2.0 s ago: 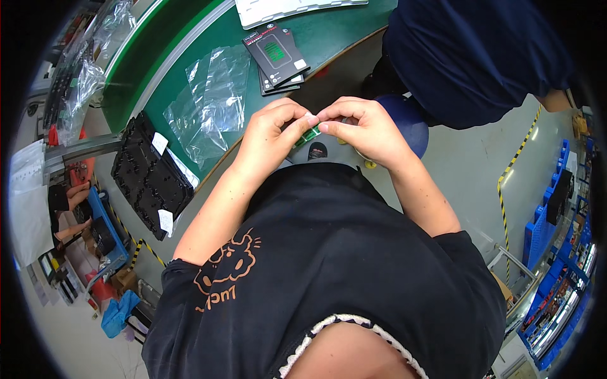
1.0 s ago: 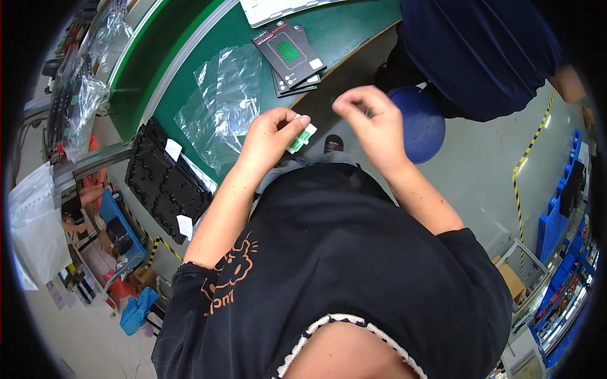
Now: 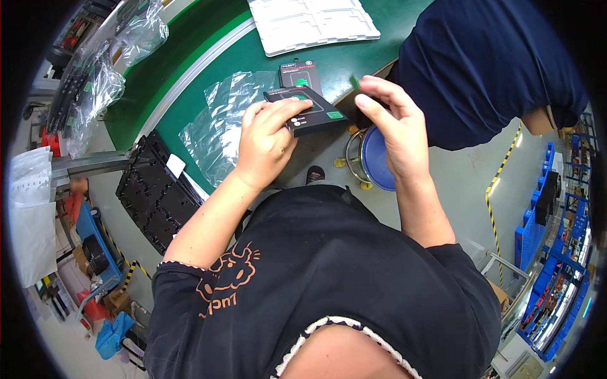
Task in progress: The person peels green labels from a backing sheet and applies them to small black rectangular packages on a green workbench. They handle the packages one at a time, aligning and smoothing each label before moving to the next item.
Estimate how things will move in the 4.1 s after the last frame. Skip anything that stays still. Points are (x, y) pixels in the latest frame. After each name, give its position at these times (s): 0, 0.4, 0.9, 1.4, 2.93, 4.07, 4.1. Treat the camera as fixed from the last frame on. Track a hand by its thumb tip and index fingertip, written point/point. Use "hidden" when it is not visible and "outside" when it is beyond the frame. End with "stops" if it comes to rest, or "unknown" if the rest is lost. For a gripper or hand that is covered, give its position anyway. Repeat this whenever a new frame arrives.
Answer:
black rectangular package: (305, 108) (318, 122) (324, 131) (327, 131) (325, 136) (322, 115) (322, 114)
small green label: (355, 83) (336, 129) (336, 134) (340, 134) (336, 140) (346, 156) (347, 157)
left hand: (294, 129)/(303, 119) (311, 137)/(309, 134) (315, 146)/(318, 138) (318, 145)/(324, 136) (313, 154)/(307, 156) (305, 145)/(295, 156) (306, 144)/(295, 157)
right hand: (357, 102)/(359, 84) (346, 130)/(344, 130) (345, 132)/(344, 131) (349, 134)/(348, 133) (345, 137)/(346, 134) (355, 161)/(366, 153) (357, 164)/(368, 155)

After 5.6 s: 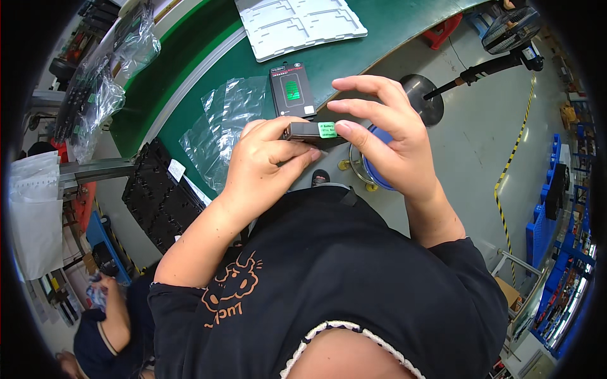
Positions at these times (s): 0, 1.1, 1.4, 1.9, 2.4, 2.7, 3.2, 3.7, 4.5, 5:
black rectangular package: (315, 133) (326, 134) (323, 134) (322, 137) (322, 135) (323, 135) (324, 136) (325, 138) (325, 145) (321, 148)
small green label: (327, 130) (341, 127) (337, 131) (336, 135) (338, 133) (339, 133) (341, 134) (353, 139) (344, 145) (341, 147)
right hand: (341, 128)/(337, 110) (357, 120)/(350, 121) (350, 121)/(343, 124) (347, 122)/(342, 123) (349, 120)/(345, 126) (349, 122)/(342, 124) (351, 124)/(345, 125) (364, 129)/(358, 129) (352, 137)/(349, 140) (347, 138)/(347, 141)

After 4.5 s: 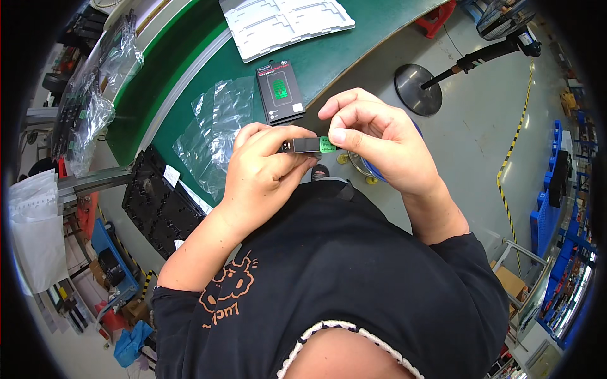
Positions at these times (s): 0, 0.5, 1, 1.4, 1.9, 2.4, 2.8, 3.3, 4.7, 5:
small green label: (327, 145) (324, 148) (323, 151) (342, 144) (326, 157) (326, 157) (327, 156) (329, 156) hidden (315, 144)
left hand: (309, 163)/(307, 158) (308, 164)/(306, 159) (307, 165)/(305, 161) (305, 161)/(301, 161) (310, 166)/(298, 167) (308, 165)/(299, 165) (310, 164)/(297, 166) (310, 165)/(295, 170) (314, 173)/(317, 166) (315, 171)/(318, 164)
right hand: (335, 136)/(333, 139) (330, 138)/(330, 140) (333, 143)/(338, 144) (355, 137)/(356, 137) (335, 151)/(338, 150) (335, 151)/(338, 147) unknown

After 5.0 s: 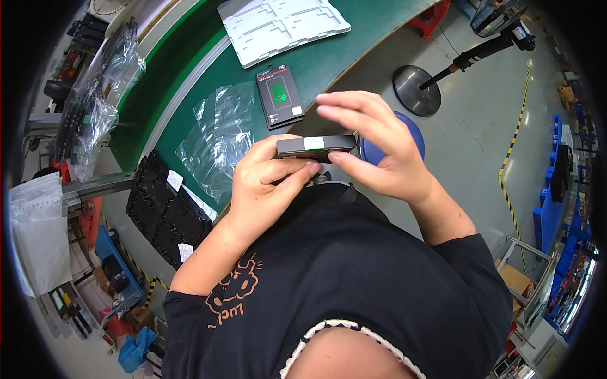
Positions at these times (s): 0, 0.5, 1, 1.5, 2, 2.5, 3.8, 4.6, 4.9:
black rectangular package: (316, 147) (301, 151) (298, 172) (306, 52) (319, 74) (312, 70) stops
black rectangular package: (279, 95) (279, 95) (279, 95) (279, 95) (279, 95) (279, 95) (279, 95) (279, 99) (288, 130)
white label backing sheet: hidden hidden (306, 193) (266, 180) (260, 165) (275, 160) (296, 177) (285, 167) (289, 147)
small green label: (314, 144) (310, 145) (320, 92) (328, 52) hidden hidden hidden hidden hidden
small green label: hidden hidden hidden (269, 178) (263, 164) (277, 151) (303, 170) (283, 85) (283, 108)
left hand: (315, 170)/(318, 164) (310, 173)/(312, 165) (306, 184)/(306, 180) (257, 164)/(263, 164) (246, 155)/(256, 150) (263, 146)/(268, 146) (297, 166)/(294, 170) (278, 163)/(278, 159) (281, 151)/(283, 144)
right hand: (334, 156)/(323, 117) (320, 151)/(318, 139) (299, 158)/(299, 146) (326, 57)/(320, 44) (341, 100)/(328, 92) (277, 154)/(274, 137) (310, 159)/(305, 156) (305, 122)/(283, 91) (299, 138)/(289, 101)

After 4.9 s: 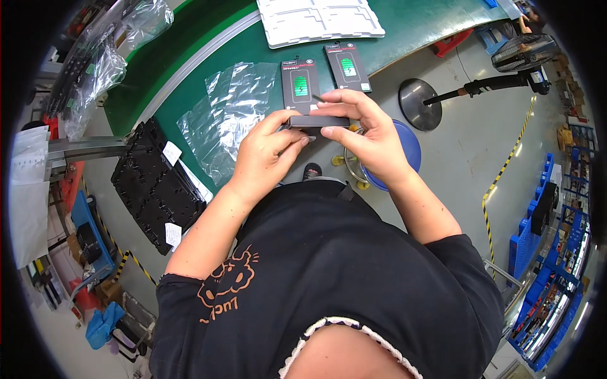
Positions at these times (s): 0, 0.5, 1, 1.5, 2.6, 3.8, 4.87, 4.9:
black rectangular package: (318, 122) (318, 129) (319, 131) (319, 131) (320, 137) (326, 141) (336, 138) (335, 140)
white label backing sheet: (309, 139) (317, 142) (320, 144) (321, 146) (321, 150) hidden hidden hidden
small green label: (318, 99) (336, 130) (337, 132) (337, 135) (337, 137) (345, 143) (392, 151) (389, 149)
left hand: (301, 142)/(303, 135) (306, 145)/(313, 136) (308, 145)/(314, 138) (312, 150)/(315, 145) (314, 154)/(315, 149) (312, 151)/(318, 142) stops
right hand: (327, 133)/(325, 94) (351, 121)/(342, 122) (350, 124)/(343, 124) (349, 128)/(343, 125) (351, 129)/(343, 129) (355, 135)/(348, 133) (389, 148)/(397, 142) (397, 146)/(406, 140)

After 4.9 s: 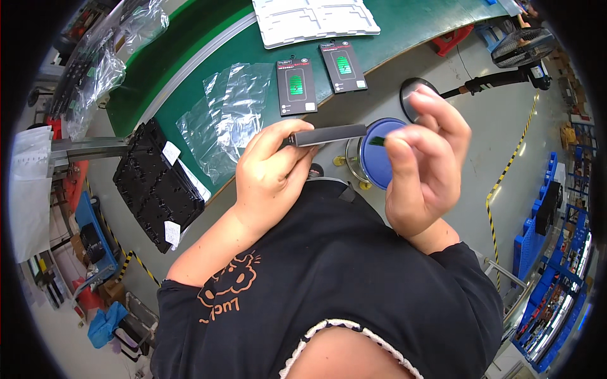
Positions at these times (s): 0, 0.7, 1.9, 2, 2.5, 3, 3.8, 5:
black rectangular package: (325, 135) (316, 142) (315, 146) (316, 144) (308, 131) (308, 133) (311, 140) (331, 168)
small green label: (377, 141) (337, 152) (333, 156) (332, 157) (334, 168) (330, 160) (324, 140) (337, 131)
left hand: (307, 150)/(313, 141) (302, 162)/(308, 153) (298, 166)/(305, 155) (296, 169)/(298, 163) (285, 163)/(287, 160) (292, 164)/(288, 158) (308, 157)/(315, 149) (327, 162)/(326, 161)
right hand: (385, 138)/(394, 131) (349, 148)/(345, 147) (344, 155)/(349, 149) (344, 155)/(350, 149) (344, 170)/(355, 162) (354, 161)/(370, 149) (342, 144)/(338, 129) (332, 143)/(326, 131)

